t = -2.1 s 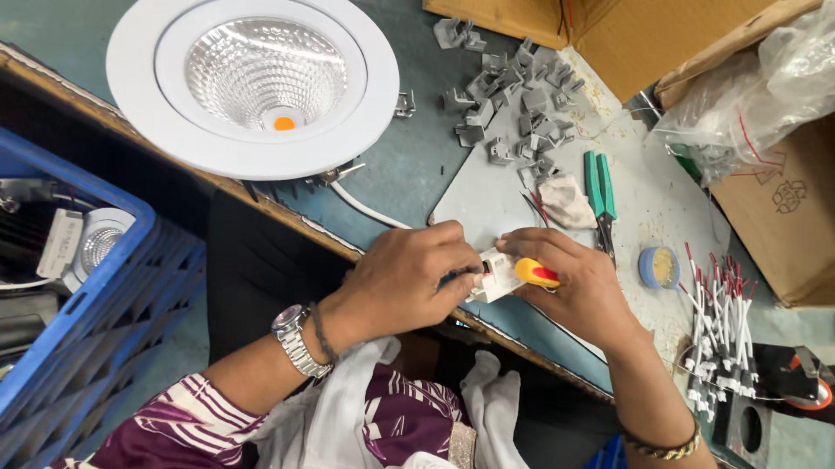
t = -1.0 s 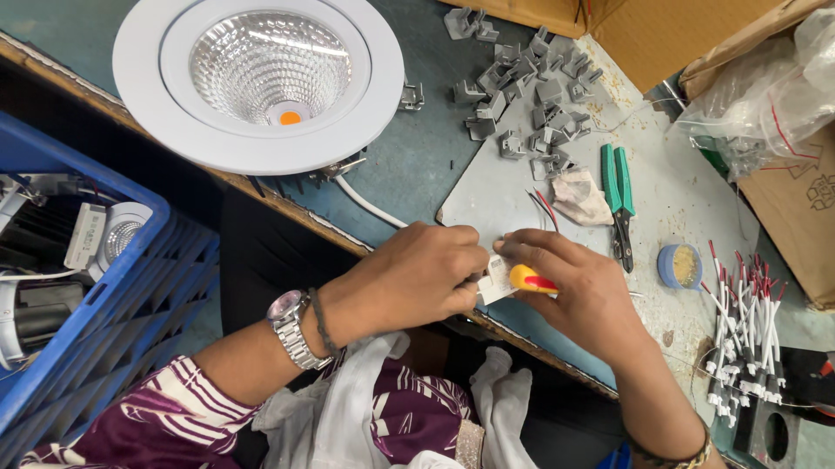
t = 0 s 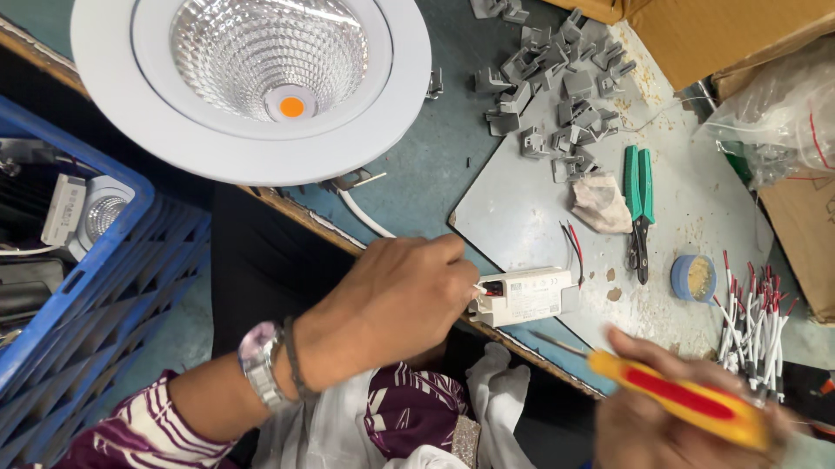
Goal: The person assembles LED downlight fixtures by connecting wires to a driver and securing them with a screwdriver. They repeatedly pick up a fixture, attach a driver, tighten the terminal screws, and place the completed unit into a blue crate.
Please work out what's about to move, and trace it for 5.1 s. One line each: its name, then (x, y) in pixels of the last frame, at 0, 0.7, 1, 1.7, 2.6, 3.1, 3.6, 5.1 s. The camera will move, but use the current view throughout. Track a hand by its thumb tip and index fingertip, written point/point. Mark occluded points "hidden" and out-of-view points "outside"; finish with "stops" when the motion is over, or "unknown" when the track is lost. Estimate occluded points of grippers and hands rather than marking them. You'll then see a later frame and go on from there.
yellow and red screwdriver: (659, 388) (668, 351) (669, 363) (635, 373) (662, 129) (667, 162) stops
small grey plastic terminal cover: hidden hidden hidden hidden hidden hidden (612, 226) (515, 286)
left hand: (457, 291)/(444, 295) (472, 293)/(462, 288) (474, 294)/(463, 289) (488, 300)/(476, 303) (507, 328)/(492, 273) (510, 322)/(499, 267) (504, 312)/(495, 261) (481, 278)/(479, 282)
right hand: (702, 419)/(768, 395) (613, 339)/(776, 376) (608, 350)/(757, 379) (601, 360)/(615, 340) (605, 172)/(615, 153) (582, 185)/(563, 162) (587, 241)/(616, 239) (538, 309)/(534, 294)

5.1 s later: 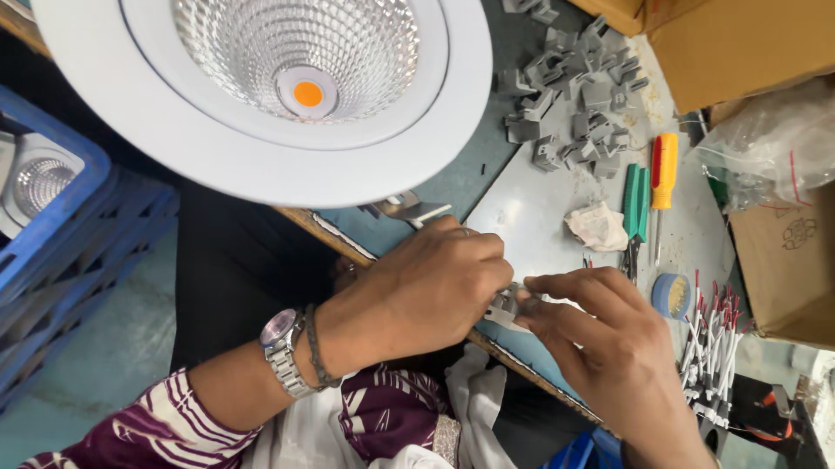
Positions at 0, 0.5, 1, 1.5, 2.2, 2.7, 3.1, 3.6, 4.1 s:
white LED driver: (511, 309) (524, 324) (518, 317) (494, 323) (496, 320) (501, 321) (505, 321) (499, 320) (490, 326)
yellow and red screwdriver: (663, 182) (663, 182) (663, 182) (685, 199) (617, 290) (558, 323) (584, 341) (569, 327) (575, 318)
small grey plastic terminal cover: (513, 300) (509, 299) (501, 305) (483, 313) (488, 307) stops
left hand: (482, 291)/(479, 295) (499, 342)/(508, 326) (481, 346)/(493, 313) (475, 357)/(482, 293) (472, 357)/(479, 285) (475, 353)/(474, 293) (475, 352)/(474, 292) (471, 352)/(468, 297) (478, 352)/(485, 294)
right hand: (534, 324)/(532, 310) (530, 327)/(529, 313) (656, 240)/(666, 217) (725, 247)/(737, 237) (714, 278)/(658, 281) (683, 364)/(602, 354) (595, 336)/(566, 315) (653, 324)/(581, 327) (652, 324)/(588, 333)

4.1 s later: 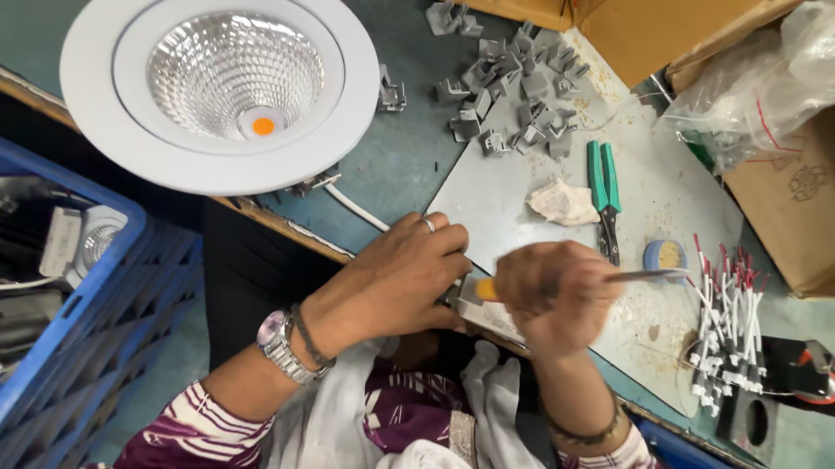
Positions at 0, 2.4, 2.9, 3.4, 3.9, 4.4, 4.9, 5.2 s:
white round LED downlight: (222, 86) outside outside stops
white LED driver: (488, 313) hidden outside stops
yellow and red screwdriver: (548, 284) hidden hidden hidden (546, 303) stops
left hand: (465, 330)/(464, 276) outside outside outside (270, 258)/(212, 270) (336, 263)/(314, 272) (344, 250)/(334, 271) (348, 251)/(338, 273)
right hand: (619, 278)/(570, 299) (325, 226)/(275, 189) (355, 200)/(297, 155) (261, 203)/(164, 150) (190, 228)/(69, 187) unknown

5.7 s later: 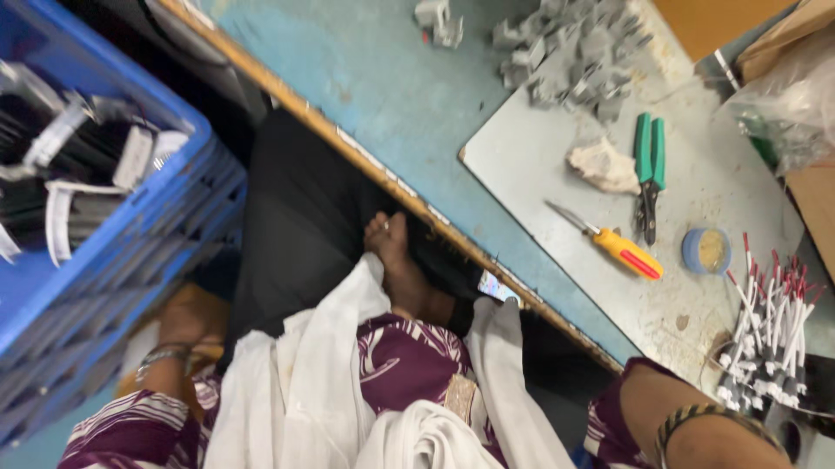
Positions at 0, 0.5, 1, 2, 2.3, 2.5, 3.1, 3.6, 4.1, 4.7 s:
left hand: (248, 288)/(228, 287) (221, 176)/(220, 164) outside outside outside outside outside outside outside outside
right hand: (358, 197)/(374, 192) (389, 156)/(385, 190) (365, 181)/(370, 179) (370, 187)/(372, 184) (365, 174)/(373, 178) (369, 170)/(378, 156) (360, 178)/(370, 195) (365, 189)/(365, 184) (368, 177)/(370, 180) (458, 274)/(447, 266)

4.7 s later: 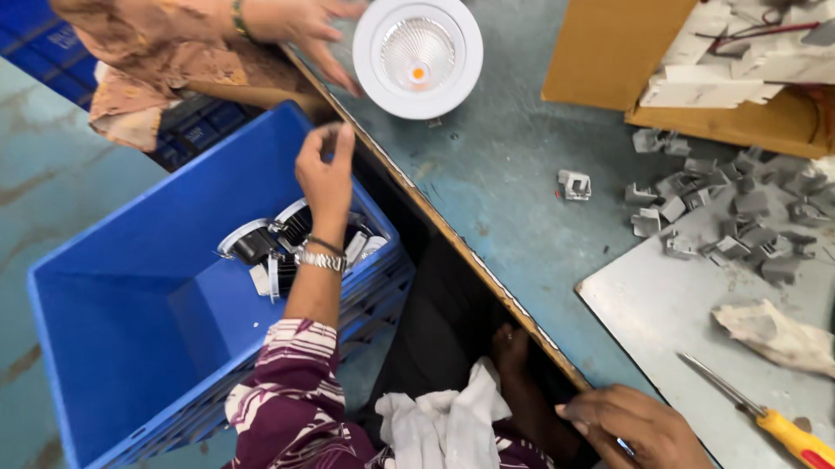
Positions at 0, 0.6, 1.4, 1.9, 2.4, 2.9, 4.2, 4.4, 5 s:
white round LED downlight: (417, 56) (417, 56) (417, 56) (431, 59) (434, 82) (434, 79) (474, 172) (479, 155) (474, 163)
white LED driver: hidden hidden hidden hidden hidden hidden (649, 387) (670, 439) (654, 392)
bunch of white LED drivers: (737, 55) (737, 55) (737, 55) (737, 55) (732, 48) (778, 87) (727, 157) stops
left hand: (349, 121)/(344, 124) (488, 146)/(450, 105) (381, 67)/(375, 64) (424, 167)/(427, 164) (547, 199)/(536, 187) (526, 171)/(515, 167) (601, 328)/(634, 316) (614, 347)/(641, 330) (628, 359)/(631, 354)
right hand: (583, 424)/(570, 410) (585, 433)/(573, 418) (575, 448)/(558, 430) (573, 437)/(559, 424) (760, 5)/outside outside (690, 397)/(666, 358) outside/(686, 427) (652, 438)/(665, 390)

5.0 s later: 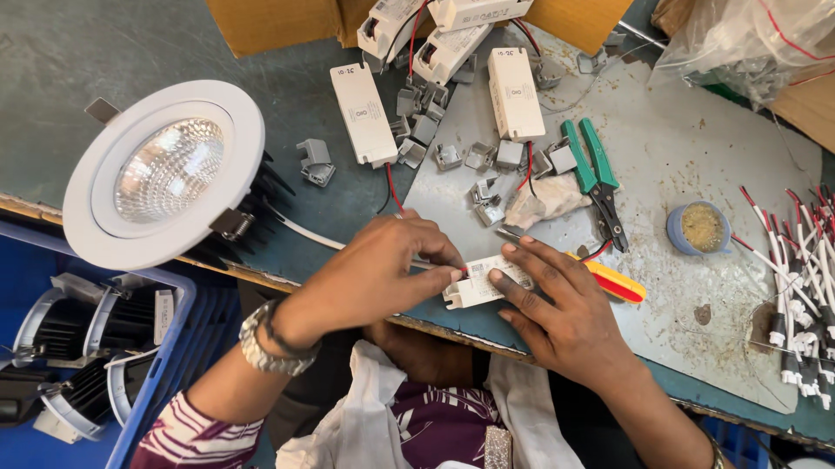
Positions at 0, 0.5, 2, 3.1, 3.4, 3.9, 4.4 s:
yellow and red screwdriver: (603, 276) (603, 276) (754, 319) (568, 302) (492, 286) (447, 287) (434, 288)
left hand: (453, 275)/(455, 267) (436, 289)/(433, 280) (442, 298)/(439, 281) (452, 297)/(446, 284) stops
right hand: (503, 315)/(493, 274) (504, 315)/(491, 278) (816, 333)/(825, 292) (584, 304)/(695, 276) (528, 304)/(617, 245) (510, 301)/(568, 241) (501, 302)/(542, 254)

